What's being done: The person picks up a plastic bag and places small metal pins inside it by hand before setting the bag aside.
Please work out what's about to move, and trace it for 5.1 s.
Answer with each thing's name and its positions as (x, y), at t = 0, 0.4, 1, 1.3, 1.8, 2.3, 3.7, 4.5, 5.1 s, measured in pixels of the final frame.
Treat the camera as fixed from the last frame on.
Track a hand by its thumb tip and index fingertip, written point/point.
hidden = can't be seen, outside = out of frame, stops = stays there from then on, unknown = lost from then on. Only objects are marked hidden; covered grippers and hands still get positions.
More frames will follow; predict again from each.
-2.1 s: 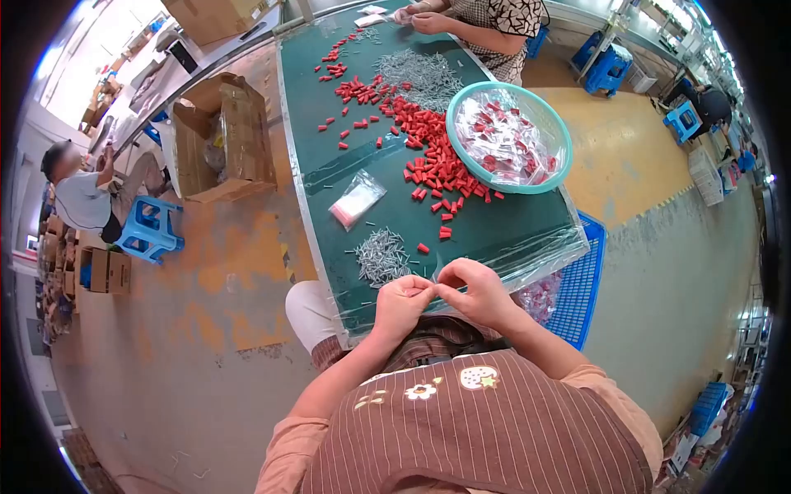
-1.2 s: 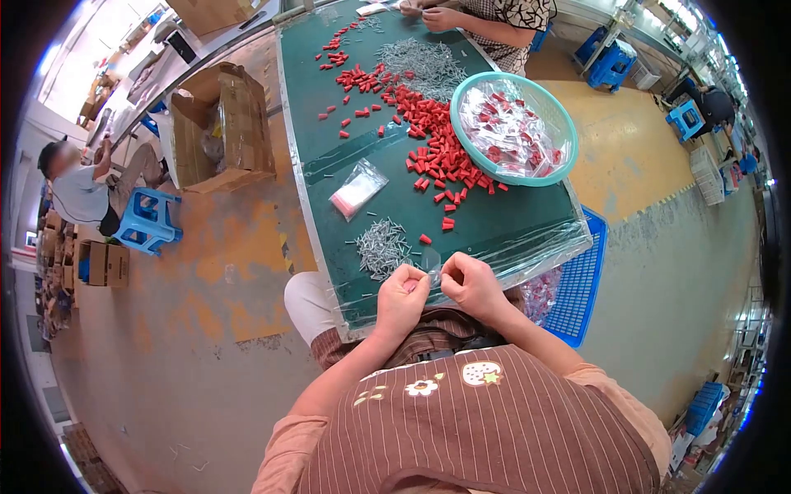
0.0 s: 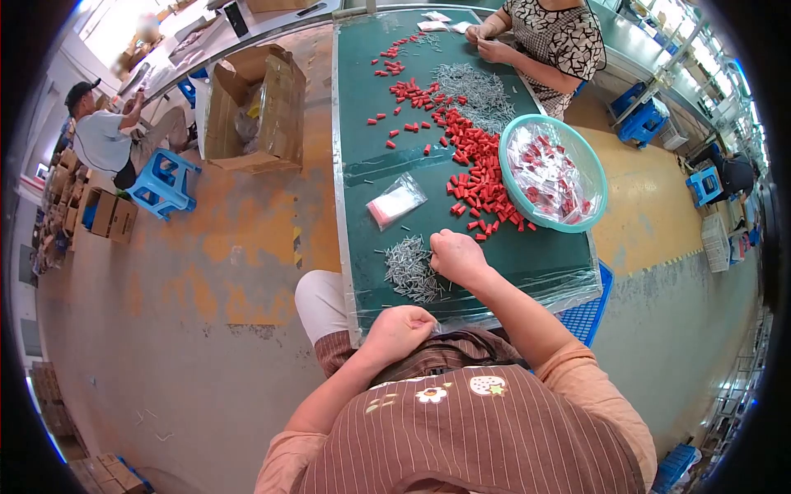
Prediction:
small clear zip bag: (436, 327) (436, 291) (442, 284) (441, 276) (436, 276) (438, 279) (461, 273) (454, 269) (441, 265)
small metal pins: hidden (441, 256) (440, 277) hidden hidden hidden hidden hidden hidden
left hand: (430, 326)/(431, 323) (419, 294)/(414, 292) (436, 283)/(432, 281) (427, 276)/(422, 275) (420, 275)/(417, 278) (428, 278)/(425, 281) (451, 270)/(444, 270) (444, 267)/(439, 269) (427, 261)/(423, 264)
right hand: (439, 254)/(441, 250) (446, 260)/(444, 257) (452, 287)/(449, 278) (464, 270)/(464, 258) (463, 268)/(461, 262) (483, 266)/(485, 254) (471, 275)/(471, 262) (469, 277)/(470, 268) (454, 280)/(455, 274)

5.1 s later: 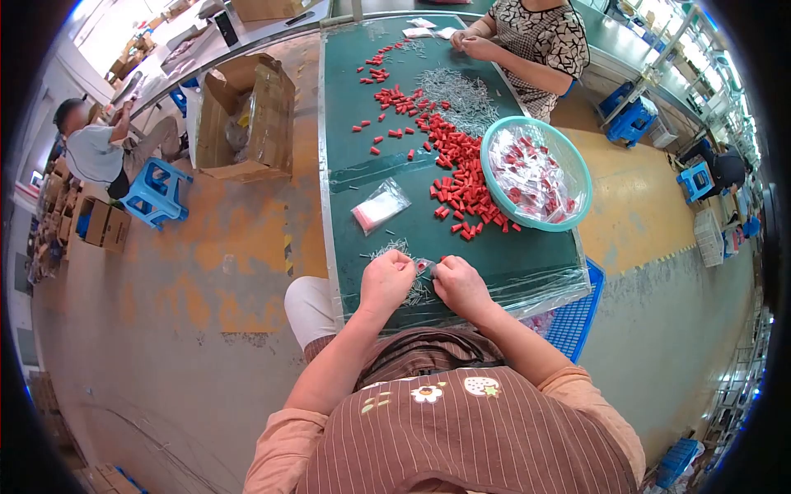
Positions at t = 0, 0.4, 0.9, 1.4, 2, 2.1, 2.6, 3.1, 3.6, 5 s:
small clear zip bag: (424, 267) (425, 266) (431, 271) (448, 273) (454, 275) (456, 275) (456, 278) (470, 287) hidden hidden
left hand: (410, 264)/(406, 266) (415, 266)/(410, 266) (430, 269)/(424, 272) (443, 276)/(441, 274) (445, 275)/(444, 273) (443, 274)/(442, 273) (447, 277)/(447, 274) (457, 284)/(459, 277) (462, 292)/(466, 284) (454, 295)/(452, 297)
right hand: (439, 281)/(439, 276) (454, 277)/(453, 267) (442, 278)/(440, 272) (452, 281)/(454, 274) (465, 274)/(465, 261) (466, 273)/(466, 261) (465, 275)/(465, 263) (478, 282)/(481, 275) (558, 292)/(558, 281) (461, 287)/(460, 287)

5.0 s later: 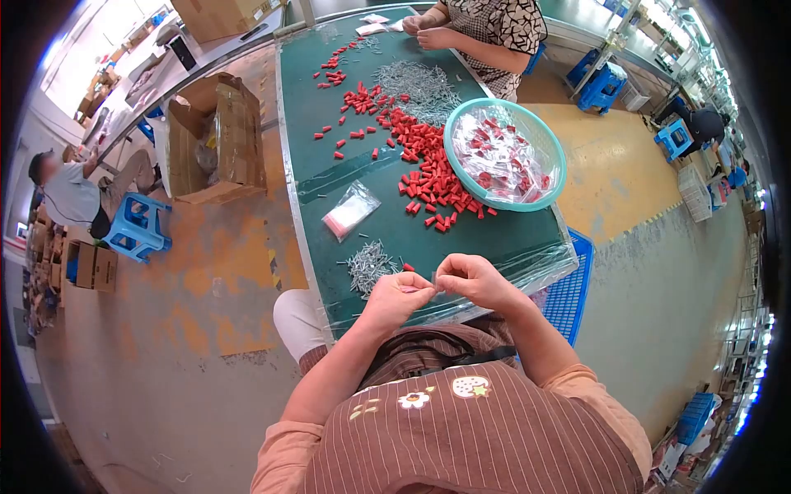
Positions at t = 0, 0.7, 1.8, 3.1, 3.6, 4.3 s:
small clear zip bag: (436, 284) (436, 277) (406, 274) (372, 276) (373, 276) (394, 271)
left hand: (433, 291)/(432, 293) (439, 293)/(431, 294) (406, 285)/(406, 285) (359, 279)/(359, 280) (359, 277)/(359, 278) (385, 271)/(381, 271)
right hand: (439, 282)/(439, 282) (441, 286)/(443, 286) (413, 294)/(421, 291) (403, 260)/(400, 257) (410, 265)/(407, 260) (402, 270)/(401, 268)

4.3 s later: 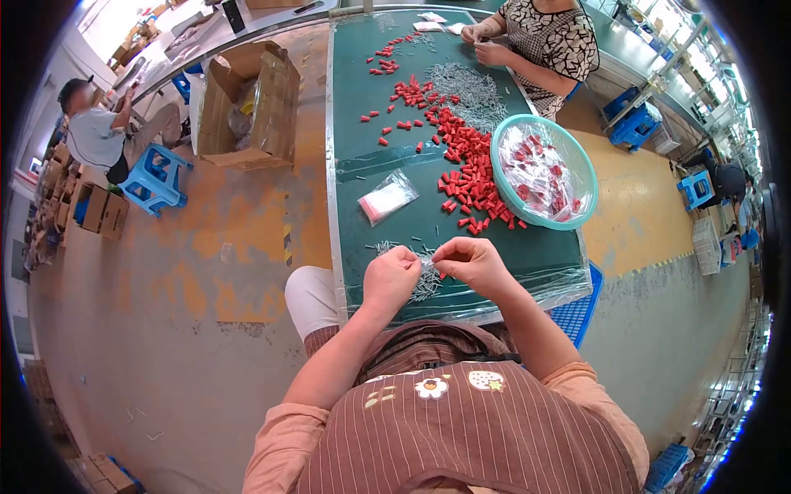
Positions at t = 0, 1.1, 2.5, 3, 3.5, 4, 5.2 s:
small clear zip bag: (426, 263) (428, 260) (437, 258) (441, 260) (444, 261) (457, 265) (461, 272)
bunch of empty clear zip bags: hidden (391, 301) hidden hidden hidden hidden (429, 267)
red plastic cap: (442, 274) hidden (440, 259) (446, 262) (451, 265) (455, 268) (463, 275)
left hand: (417, 261)/(412, 261) (413, 260)/(410, 262) (435, 260)/(429, 262) (435, 258)/(428, 261) (440, 260)/(432, 263) (447, 263)/(448, 261) (452, 265)/(452, 263)
right hand: (437, 263)/(435, 261) (445, 276)/(446, 272) (445, 263)/(445, 253) (450, 270)/(459, 261) (454, 271)/(453, 264) (470, 259)/(470, 252) (467, 265)/(466, 252)

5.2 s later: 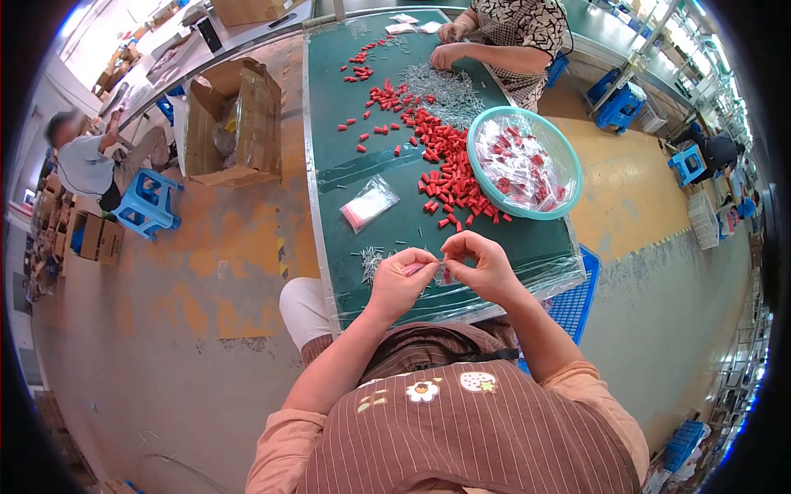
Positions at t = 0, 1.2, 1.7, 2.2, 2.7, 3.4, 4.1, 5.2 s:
small clear zip bag: hidden (441, 272) (446, 282) (441, 278) (441, 272) (437, 272) (418, 265) (413, 278)
bunch of empty clear zip bags: (412, 269) (416, 318) (415, 281) (415, 281) (409, 280) (417, 290) hidden hidden
left hand: (434, 266)/(434, 264) (443, 278)/(443, 279) (437, 284)/(437, 282) (436, 286)/(437, 287) (433, 283)/(430, 285) (431, 283)/(428, 287) (413, 276)/(415, 275) (413, 270)/(409, 267)
right hand: (448, 264)/(446, 252) (466, 279)/(465, 270) (457, 285)/(459, 282) (446, 277)/(446, 271) (451, 266)/(456, 259) (441, 281)/(447, 280) (436, 275)/(439, 273) (419, 285)/(419, 274)

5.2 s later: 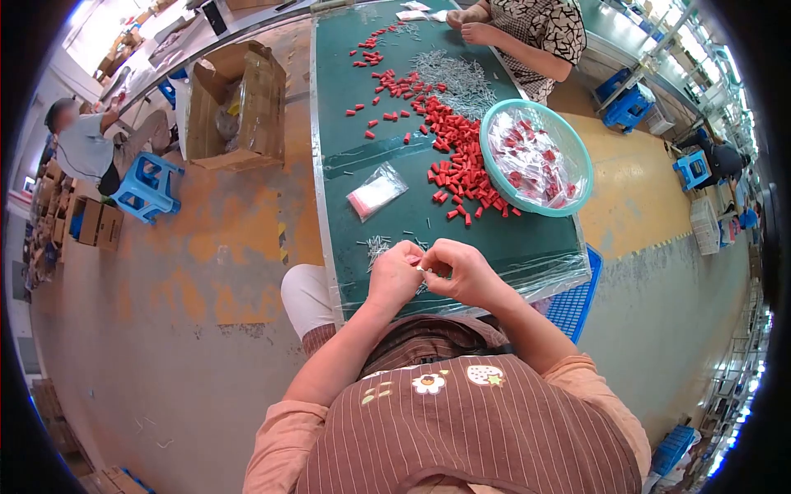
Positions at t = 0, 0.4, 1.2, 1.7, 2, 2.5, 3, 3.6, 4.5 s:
small clear zip bag: (421, 270) (432, 263) (432, 262) (431, 260) (432, 261) (435, 263) (435, 261) (449, 267) (455, 264)
left hand: (422, 261)/(417, 259) (429, 268)/(427, 264) (418, 261)/(416, 261) (415, 259)/(412, 260) (418, 259)/(414, 261) (429, 258)/(423, 261) (429, 260)/(425, 262) (445, 264)/(443, 266) (449, 262)/(450, 261)
right hand: (429, 278)/(429, 267) (438, 267)/(439, 260) (459, 218)/(456, 211) (470, 228)/(469, 225) (478, 240)/(477, 237) (443, 263)/(442, 255) (445, 269)/(433, 253) (457, 265)/(457, 260) (464, 261)/(461, 249)

